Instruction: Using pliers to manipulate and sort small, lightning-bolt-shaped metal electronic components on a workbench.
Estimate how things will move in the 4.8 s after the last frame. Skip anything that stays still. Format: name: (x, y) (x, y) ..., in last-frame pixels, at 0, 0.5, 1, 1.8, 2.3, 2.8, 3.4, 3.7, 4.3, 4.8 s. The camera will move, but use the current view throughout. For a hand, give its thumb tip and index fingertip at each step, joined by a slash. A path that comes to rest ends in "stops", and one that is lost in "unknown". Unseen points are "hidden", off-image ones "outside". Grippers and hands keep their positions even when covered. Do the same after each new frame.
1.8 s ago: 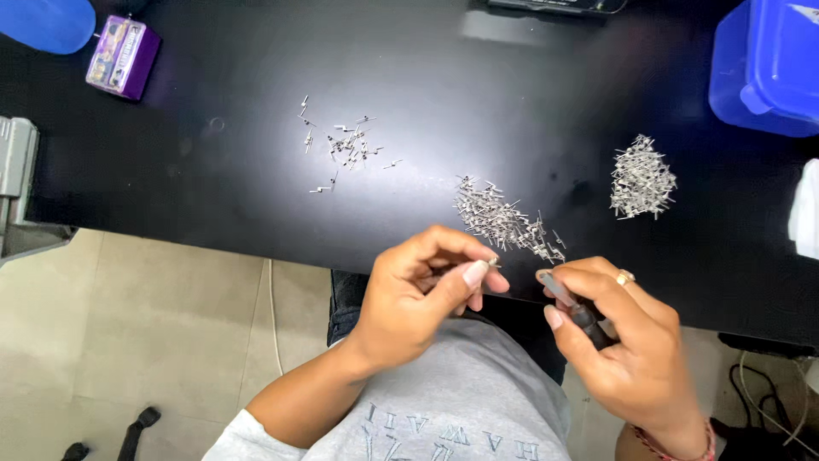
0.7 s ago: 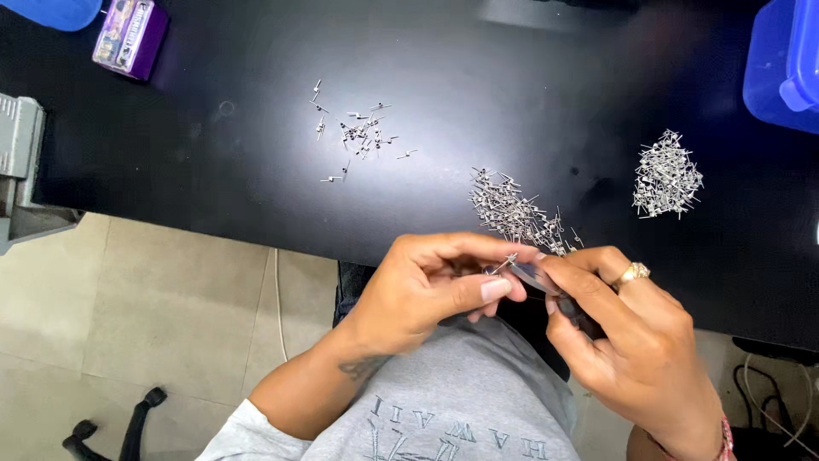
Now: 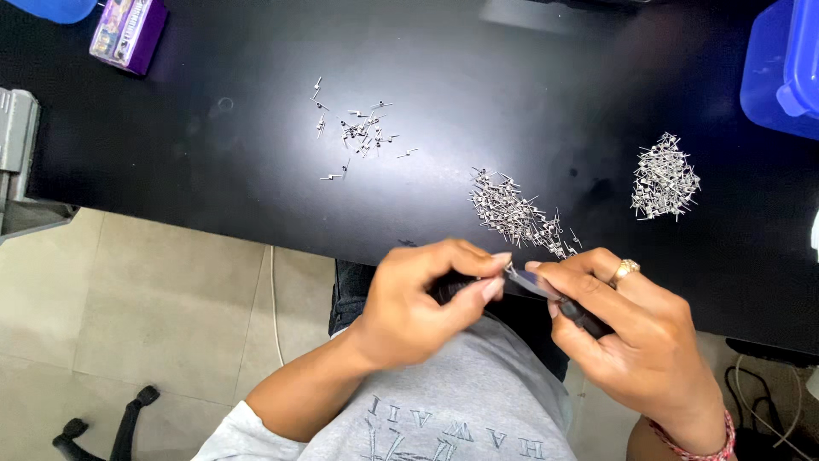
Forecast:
black-handled pliers: (555, 298) (558, 311) (570, 300) (540, 314) (551, 316) (563, 313) (548, 335) (550, 326) (543, 313) (532, 341)
small zigzag metal component: (507, 268) (514, 284) (503, 269) (493, 286) (503, 288) (491, 283) (494, 312) (487, 301) (493, 288) (482, 315)
left hand: (491, 284)/(499, 271) (501, 301)/(500, 294) (493, 288)/(499, 268) (485, 275)/(480, 285) (496, 306)/(482, 297) (492, 288)/(493, 235) (488, 314)/(485, 308) (474, 296)/(474, 249) (478, 290)/(484, 286) (477, 298)/(496, 283)
right hand: (558, 296)/(538, 274) (558, 304)/(532, 283) (567, 295)/(549, 266) (547, 308)/(520, 285) (552, 310)/(529, 281) (566, 309)/(543, 278) (556, 318)/(524, 295) (562, 321)/(538, 289) (548, 310)/(523, 279) (533, 332)/(509, 306)

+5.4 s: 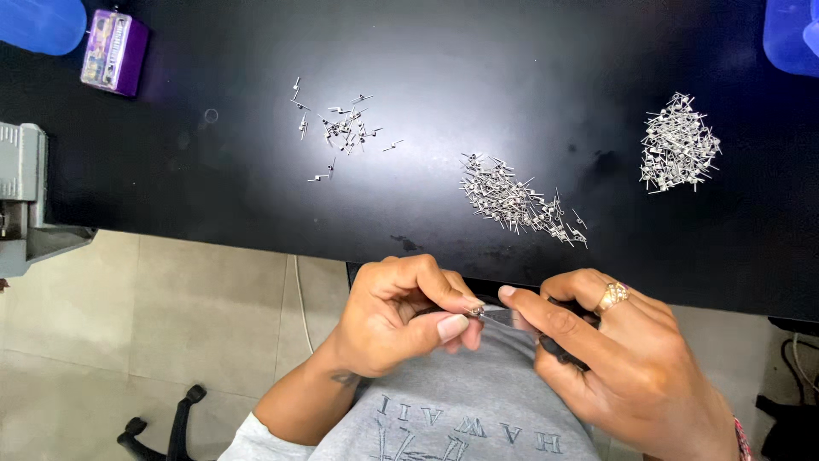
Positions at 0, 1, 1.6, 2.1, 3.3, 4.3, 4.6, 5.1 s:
black-handled pliers: (537, 334) (520, 321) (660, 266) (583, 230) (589, 290) (562, 269) (562, 273) (561, 281)
small zigzag metal component: (476, 311) (459, 316) (338, 176) hidden hidden hidden hidden hidden
left hand: (464, 320)/(467, 314) (453, 315)/(447, 312) (332, 166)/(316, 165) (412, 220)/(415, 195) (488, 247)/(500, 240) (483, 257)/(488, 254) (486, 258)/(496, 256) (497, 258)/(502, 234)
right hand: (549, 319)/(509, 297) (523, 314)/(493, 288) (640, 256)/(639, 250) (594, 227)/(576, 217) (565, 284)/(560, 260) (560, 257)/(545, 236) (560, 267)/(541, 242) (562, 283)/(545, 254)

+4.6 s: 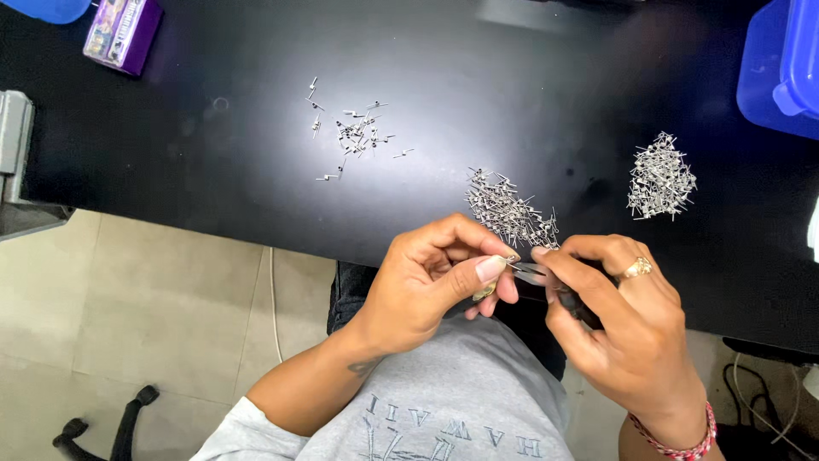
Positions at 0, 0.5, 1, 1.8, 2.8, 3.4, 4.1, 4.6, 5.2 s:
black-handled pliers: (559, 284) (559, 292) (555, 295) (555, 302) (561, 307) (548, 332) (540, 304) (532, 327) (548, 308)
small zigzag metal component: (511, 262) (507, 252) (502, 262) (501, 268) (494, 280) (493, 308) (490, 276) (481, 307) (483, 281)
left hand: (497, 264)/(504, 264) (503, 266)/(511, 244) (490, 275)/(495, 265) (507, 288)/(493, 261) (492, 290)/(492, 264) (486, 308)/(479, 304) (477, 282)/(486, 274) (475, 288)/(501, 283) (469, 283)/(475, 280)
right hand: (556, 278)/(543, 254) (558, 294)/(546, 265) (548, 296)/(539, 270) (552, 297)/(536, 272) (565, 304)/(543, 272) (558, 318)/(525, 293) (545, 299)/(521, 269) (541, 309)/(508, 296) (554, 301)/(531, 273)

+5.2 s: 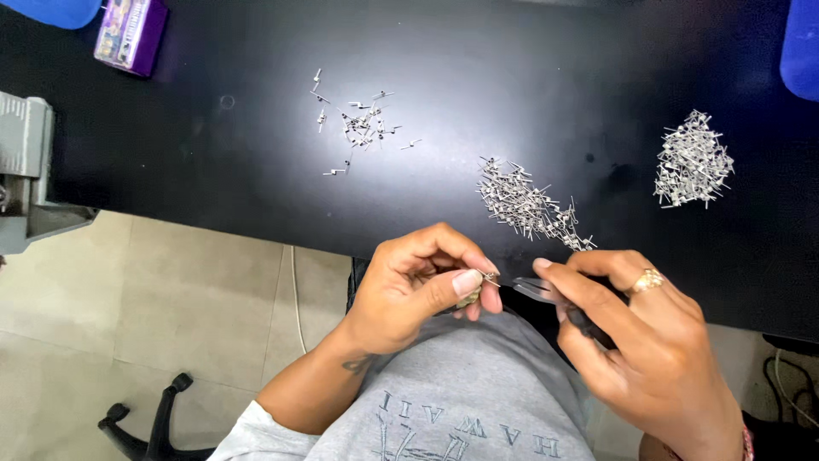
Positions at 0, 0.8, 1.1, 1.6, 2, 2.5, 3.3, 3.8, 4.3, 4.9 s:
black-handled pliers: (563, 305) (541, 317) (533, 341) (662, 286) (607, 277) (585, 272) (686, 272) (654, 301) (631, 351) (602, 324)
small zigzag metal component: (491, 278) (488, 318) (480, 331) (337, 168) hidden hidden hidden hidden hidden hidden
small zigzag metal component: hidden hidden hidden hidden hidden hidden (583, 271) (579, 309) (539, 292) (549, 288)
left hand: (476, 280)/(483, 276) (479, 316)/(476, 305) (473, 330)/(470, 321) (325, 142)/(312, 157) (395, 212)/(402, 196) (474, 259)/(497, 238) (559, 279)/(570, 269) (564, 313)/(567, 305) (520, 301)/(530, 293) (534, 300)/(536, 294)
right hand: (570, 298)/(544, 269) (545, 313)/(522, 285) (536, 330)/(511, 302) (641, 274)/(646, 270) (621, 269)/(594, 266) (590, 264)/(570, 262) (612, 283)/(649, 261) (591, 309)/(617, 300) (610, 343)/(594, 317) (596, 316)/(575, 289)

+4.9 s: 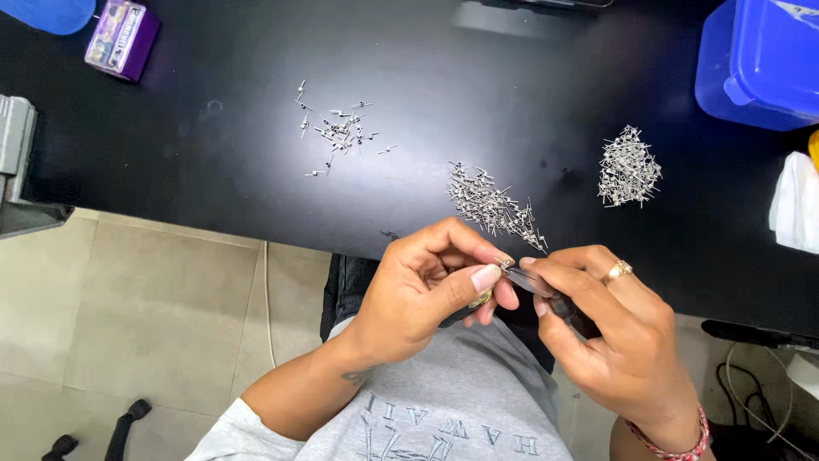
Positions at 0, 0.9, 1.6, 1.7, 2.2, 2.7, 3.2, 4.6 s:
black-handled pliers: (552, 296) (547, 311) (540, 309) (536, 317) (546, 319) (564, 315) (539, 321) (555, 263)
small zigzag metal component: (505, 265) (499, 276) (497, 273) (492, 282) (498, 286) (489, 283) (492, 307) hidden
left hand: (492, 272)/(494, 268) (493, 283)/(496, 272) (490, 265)/(491, 269) (486, 268)/(484, 283) (490, 304)/(476, 295) (489, 288)/(492, 251) (485, 310)/(486, 301) (324, 142)/(322, 160)
right hand: (546, 290)/(528, 266) (547, 310)/(532, 284) (538, 314)/(526, 282) (534, 322)/(523, 291) (543, 319)/(529, 290) (566, 315)/(544, 283) (546, 316)/(523, 290) (559, 252)/(550, 252)

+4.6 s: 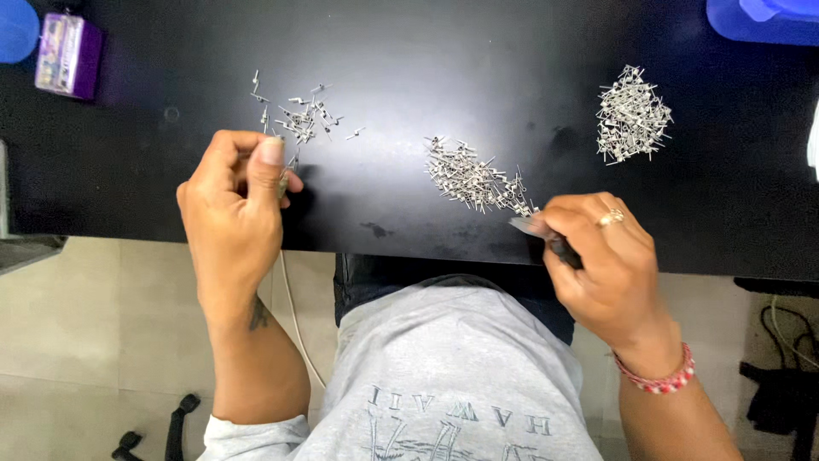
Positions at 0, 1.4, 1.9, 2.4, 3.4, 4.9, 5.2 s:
black-handled pliers: (550, 238) (566, 265) (525, 267) (515, 270) (526, 281) (582, 221) (540, 220)
small zigzag metal component: hidden (501, 277) (455, 236) (465, 241) (463, 257) hidden hidden
left hand: (272, 139)/(278, 158) (491, 283)/(494, 265) (442, 247)/(453, 237) (451, 243)/(450, 242) (448, 264)/(454, 257) (253, 144)/(262, 149) (334, 181)/(332, 170)
right hand: (555, 225)/(543, 227) (517, 281)/(535, 262) (518, 263)/(503, 239) (509, 267)/(490, 240) (522, 282)/(503, 254) (575, 227)/(573, 208) (552, 215)/(532, 210)

